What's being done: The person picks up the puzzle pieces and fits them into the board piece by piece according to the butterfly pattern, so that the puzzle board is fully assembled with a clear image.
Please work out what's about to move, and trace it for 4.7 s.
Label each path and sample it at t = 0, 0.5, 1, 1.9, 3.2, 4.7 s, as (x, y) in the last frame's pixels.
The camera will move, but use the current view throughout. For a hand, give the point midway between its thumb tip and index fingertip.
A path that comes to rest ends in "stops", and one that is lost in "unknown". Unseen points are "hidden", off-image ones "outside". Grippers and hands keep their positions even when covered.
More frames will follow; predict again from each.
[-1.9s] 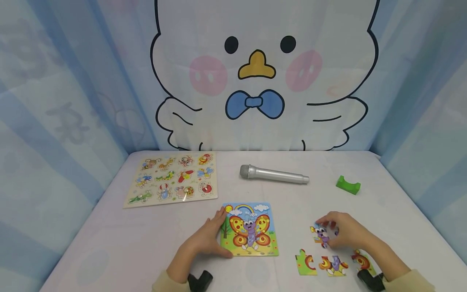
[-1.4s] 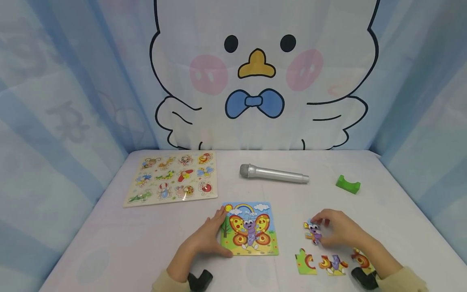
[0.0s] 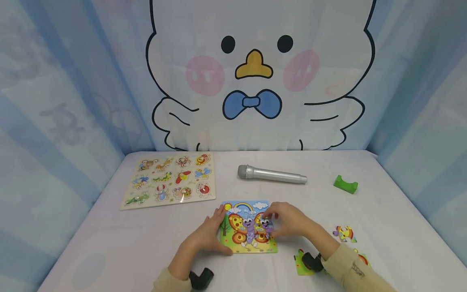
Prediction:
purple butterfly face puzzle piece: (266, 226) (254, 225) (249, 225) stops
right hand: (268, 226) (257, 225) (250, 226) (248, 224) (285, 218) (345, 232)

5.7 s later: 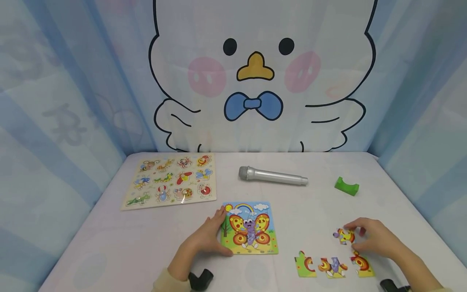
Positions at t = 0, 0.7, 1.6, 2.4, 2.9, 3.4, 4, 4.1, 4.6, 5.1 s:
yellow spotted wing puzzle piece: (346, 236) (326, 229) (286, 224) (263, 222) stops
right hand: (347, 236) (328, 231) (290, 226) (267, 228) (266, 228) (265, 228) (270, 228) (271, 228) (282, 238) (293, 247)

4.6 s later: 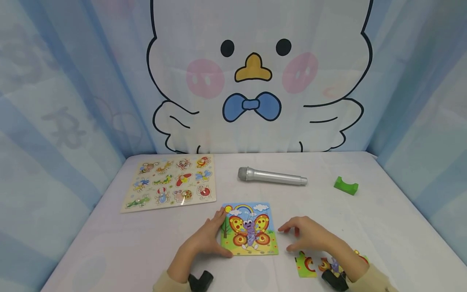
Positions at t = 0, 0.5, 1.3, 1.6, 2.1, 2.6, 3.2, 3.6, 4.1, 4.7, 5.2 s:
green corner puzzle piece: (305, 265) (305, 265) (305, 265) (306, 266) (306, 265) (303, 262) (287, 253) (277, 248) (262, 244) (246, 242) (235, 242)
right hand: (282, 238) (293, 247) (304, 263) (306, 265) (306, 266) (304, 263) (289, 252) (280, 248) (267, 242) (251, 242) (239, 243)

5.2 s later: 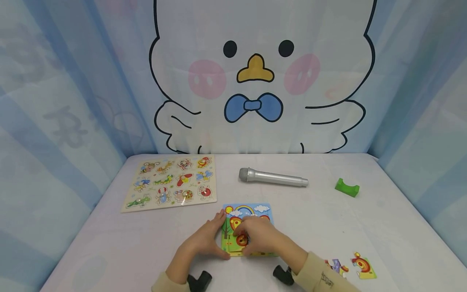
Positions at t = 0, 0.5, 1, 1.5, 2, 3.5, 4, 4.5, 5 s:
purple butterfly body puzzle piece: (336, 266) (336, 266) (336, 266) (336, 266) (336, 266) (331, 269) (312, 259) (293, 250) (272, 244)
right hand: (239, 244) (235, 243) (235, 242) (253, 242) (294, 247) (328, 267) (309, 257) (290, 249) (272, 244)

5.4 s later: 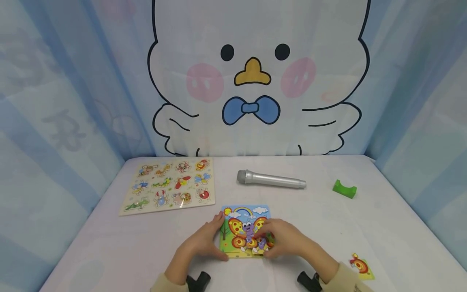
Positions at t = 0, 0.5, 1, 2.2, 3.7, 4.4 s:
purple butterfly body puzzle piece: (259, 244) (250, 242) stops
right hand: (260, 245) (250, 243) (248, 243) (259, 238) (331, 246) (358, 264)

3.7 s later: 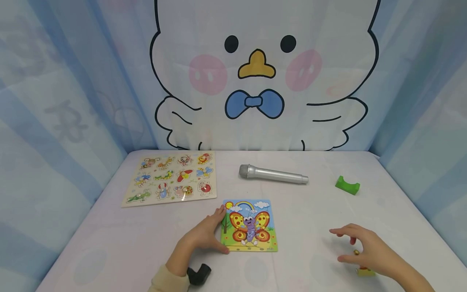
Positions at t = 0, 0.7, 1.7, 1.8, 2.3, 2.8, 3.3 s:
orange wing corner puzzle piece: (365, 269) (362, 264) (340, 256) (334, 254) (312, 245) (289, 238) (272, 237)
right hand: (332, 243) (359, 262) (340, 256) (334, 254) (312, 244) (290, 239) (275, 238)

